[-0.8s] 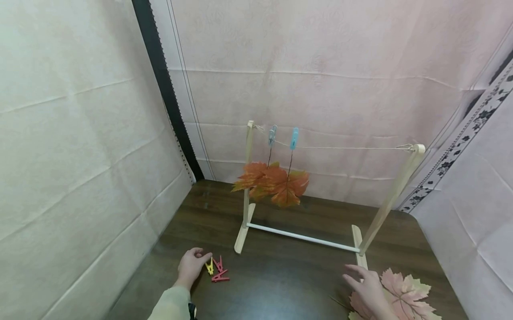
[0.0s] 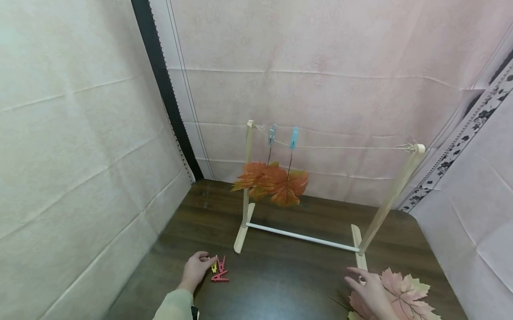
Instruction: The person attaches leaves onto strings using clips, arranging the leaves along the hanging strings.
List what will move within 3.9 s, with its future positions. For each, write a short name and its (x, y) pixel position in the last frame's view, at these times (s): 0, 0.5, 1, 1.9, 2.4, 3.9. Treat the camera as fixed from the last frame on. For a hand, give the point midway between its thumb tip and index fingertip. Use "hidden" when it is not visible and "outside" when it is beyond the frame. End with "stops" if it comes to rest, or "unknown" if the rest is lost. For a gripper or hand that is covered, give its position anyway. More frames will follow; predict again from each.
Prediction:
yellow clothespin: (214, 267) (219, 256) (220, 257) (223, 257) (217, 256) (231, 226)
left hand: (210, 256) (221, 254) (223, 258) (226, 259) (220, 255) (229, 222)
right hand: (344, 272) (344, 283) (348, 291) (369, 278) (368, 278) (368, 285)

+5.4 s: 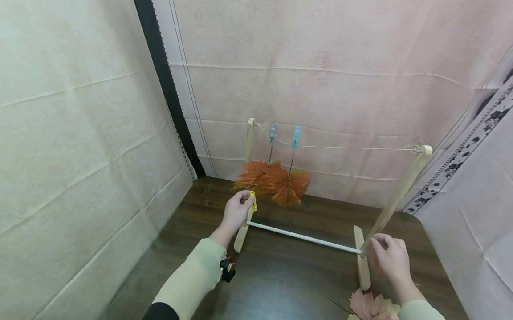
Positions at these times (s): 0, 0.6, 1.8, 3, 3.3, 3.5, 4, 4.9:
yellow clothespin: (253, 201) (259, 191) (284, 169) (312, 144) (321, 136) (324, 135) (327, 135) (327, 137)
orange artificial maple leaf: (378, 264) (376, 252) (348, 227) (323, 219) (316, 216) (313, 212) (313, 202) (311, 195)
left hand: (251, 195) (256, 184) (282, 163) (311, 136) (319, 130) (322, 128) (326, 127) (326, 131)
right hand: (372, 238) (371, 223) (355, 197) (330, 184) (325, 180) (323, 176) (322, 168) (322, 159)

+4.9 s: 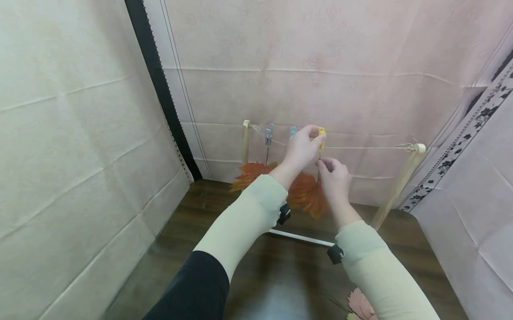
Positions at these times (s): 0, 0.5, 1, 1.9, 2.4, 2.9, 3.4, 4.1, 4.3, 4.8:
left hand: (321, 131) (321, 133) (315, 142) (302, 177) (288, 199) (268, 211) (248, 227) (236, 248) (232, 253) (230, 263)
right hand: (318, 159) (317, 159) (328, 169) (326, 198) (321, 218) (320, 235) (321, 256) (324, 279) (326, 284) (328, 296)

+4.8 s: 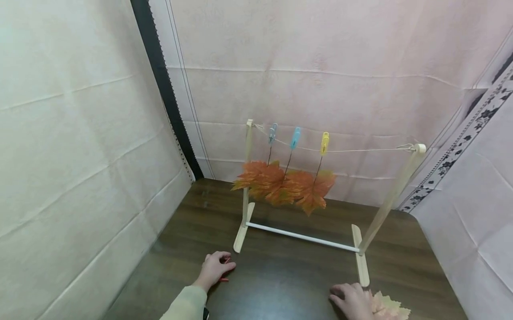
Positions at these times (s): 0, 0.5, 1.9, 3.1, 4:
red clothespin: (226, 260) (229, 260) (241, 237) (266, 212) (287, 181)
orange artificial maple leaf: (379, 307) (379, 307) (387, 311) (355, 271) (347, 238)
left hand: (232, 262) (233, 263) (245, 236) (269, 210) (290, 179)
right hand: (329, 295) (332, 299) (344, 286) (350, 229) (353, 203)

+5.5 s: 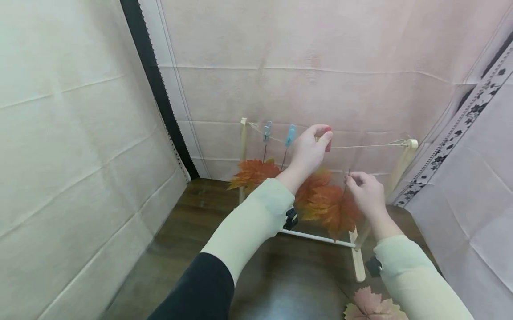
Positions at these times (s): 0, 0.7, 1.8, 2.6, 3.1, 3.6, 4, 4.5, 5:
red clothespin: (329, 139) (347, 134) (345, 136) (346, 136) (347, 142) stops
orange artificial maple leaf: (334, 210) (335, 201) (333, 193) (335, 192) (340, 193) stops
left hand: (331, 130) (349, 127) (349, 130) (348, 131) (345, 141) (337, 159) (323, 177) (298, 200) (280, 212)
right hand: (346, 177) (342, 167) (340, 162) (343, 161) (351, 172) (340, 194) (333, 212) (328, 231) (322, 244)

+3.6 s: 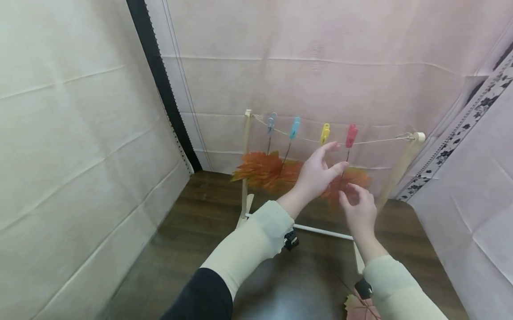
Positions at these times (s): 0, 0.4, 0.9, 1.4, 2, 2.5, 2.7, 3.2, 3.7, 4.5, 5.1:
red clothespin: hidden hidden hidden hidden hidden (220, 267) (220, 267) (220, 267) (221, 262) (226, 247) (231, 233)
pinkish artificial maple leaf: (360, 308) (360, 308) (360, 308) (360, 308) (360, 308) (360, 308) (360, 308) (360, 308) (360, 308) (383, 294) (384, 292)
left hand: (341, 153) (327, 171) (301, 194) (283, 205) (262, 214) (240, 226) (234, 234) (228, 254) (227, 265) (230, 249) (235, 235)
right hand: (343, 188) (336, 206) (330, 224) (325, 237) (335, 253) (336, 269) (336, 272) (335, 276) (335, 281) (336, 287) (336, 291)

